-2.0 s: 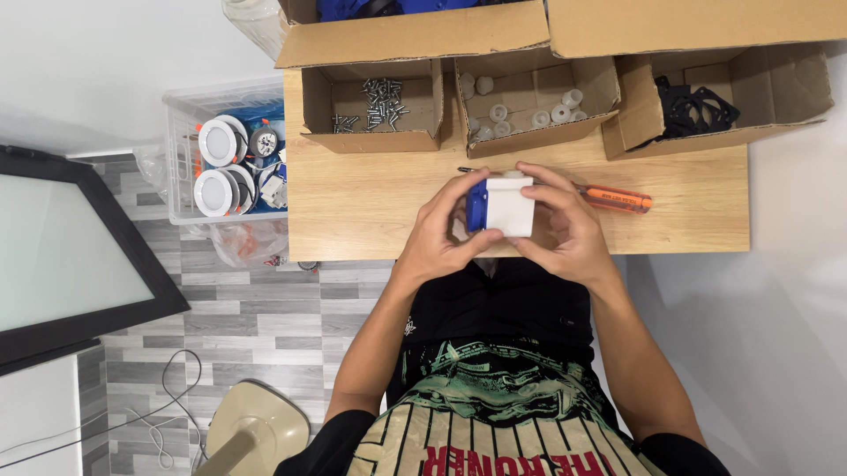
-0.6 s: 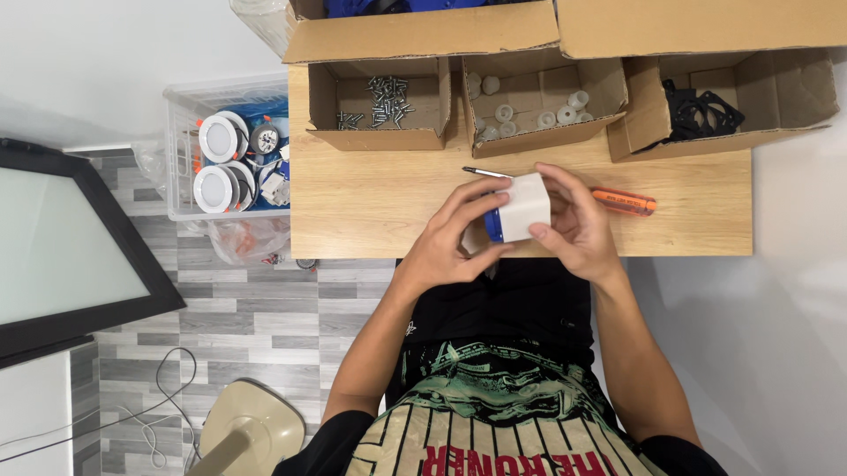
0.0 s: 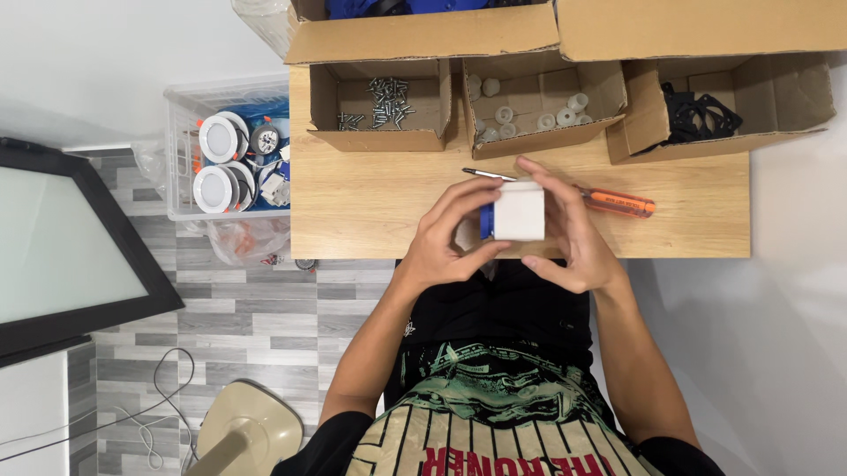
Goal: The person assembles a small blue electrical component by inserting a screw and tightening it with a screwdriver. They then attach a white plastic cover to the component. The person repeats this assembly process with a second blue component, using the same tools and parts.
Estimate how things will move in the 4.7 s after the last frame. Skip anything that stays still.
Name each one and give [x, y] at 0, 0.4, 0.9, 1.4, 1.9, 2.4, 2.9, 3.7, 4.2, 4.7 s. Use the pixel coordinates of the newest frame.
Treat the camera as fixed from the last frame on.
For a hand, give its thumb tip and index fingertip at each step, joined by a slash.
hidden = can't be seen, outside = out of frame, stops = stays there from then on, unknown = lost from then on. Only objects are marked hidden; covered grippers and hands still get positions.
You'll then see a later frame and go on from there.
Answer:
white socket box with blue cap: [513, 214] [516, 217] [517, 216] [517, 221] [511, 215] [226, 187] [269, 184] hidden hidden hidden
left hand: [510, 243]/[501, 192] [519, 255]/[502, 176] [514, 248]/[513, 198] [516, 264]/[506, 180] [508, 244]/[504, 196] [195, 194]/[210, 171] [257, 178]/[261, 188] [285, 139]/[278, 143] [112, 4]/outside outside
right hand: [524, 255]/[533, 174] [526, 243]/[533, 185] [515, 253]/[528, 178] [515, 254]/[532, 185] [513, 238]/[533, 181] [499, 246]/[508, 182] [499, 244]/[503, 192] [498, 245]/[494, 210] [499, 243]/[494, 218] [507, 242]/[543, 250]

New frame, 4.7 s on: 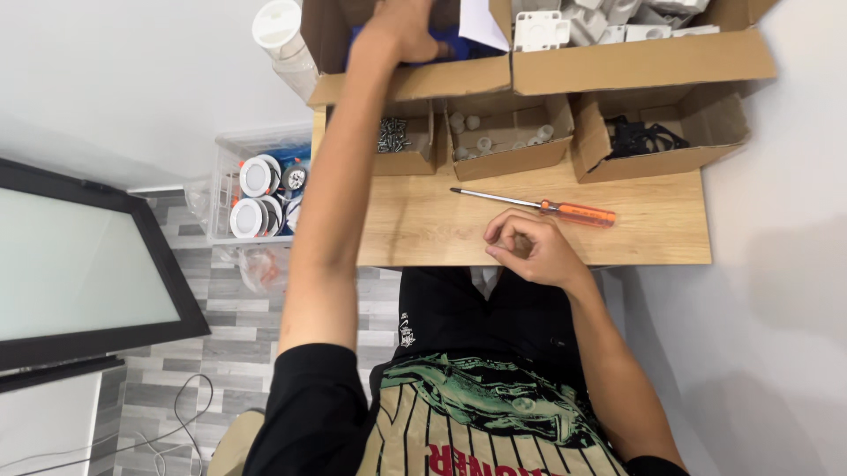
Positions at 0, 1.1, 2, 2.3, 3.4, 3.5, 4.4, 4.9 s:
blue socket with black round core: hidden hidden [478, 237] [484, 247] [487, 233] [488, 231] [491, 229] [489, 218]
black square gasket: hidden hidden hidden hidden hidden hidden [542, 247] [500, 256]
right hand: [489, 249]/[519, 254] [494, 248]/[514, 252] [506, 225]/[515, 229] [613, 158]/[620, 170] [631, 139]/[635, 127] [633, 130]/[641, 128] [563, 248]/[569, 236] [521, 264]/[522, 255]

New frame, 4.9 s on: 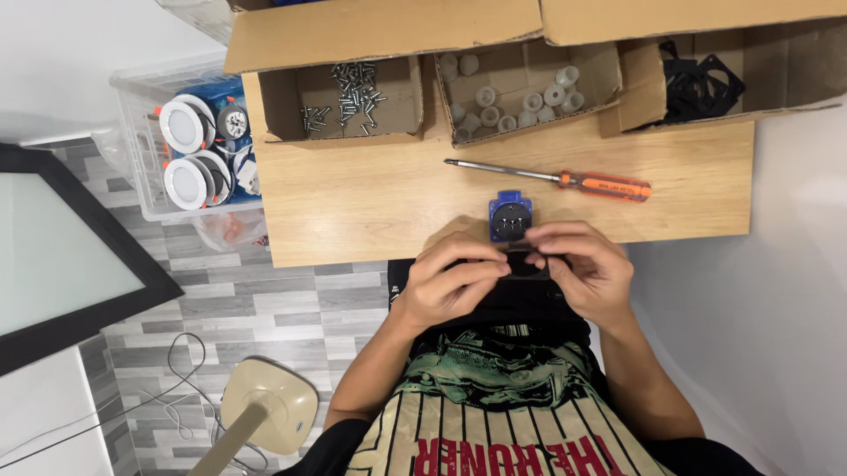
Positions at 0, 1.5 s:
black square gasket: [521, 259] [512, 216]
left hand: [507, 266]/[513, 271] [502, 226]/[506, 229]
right hand: [543, 258]/[544, 247] [532, 223]/[533, 220]

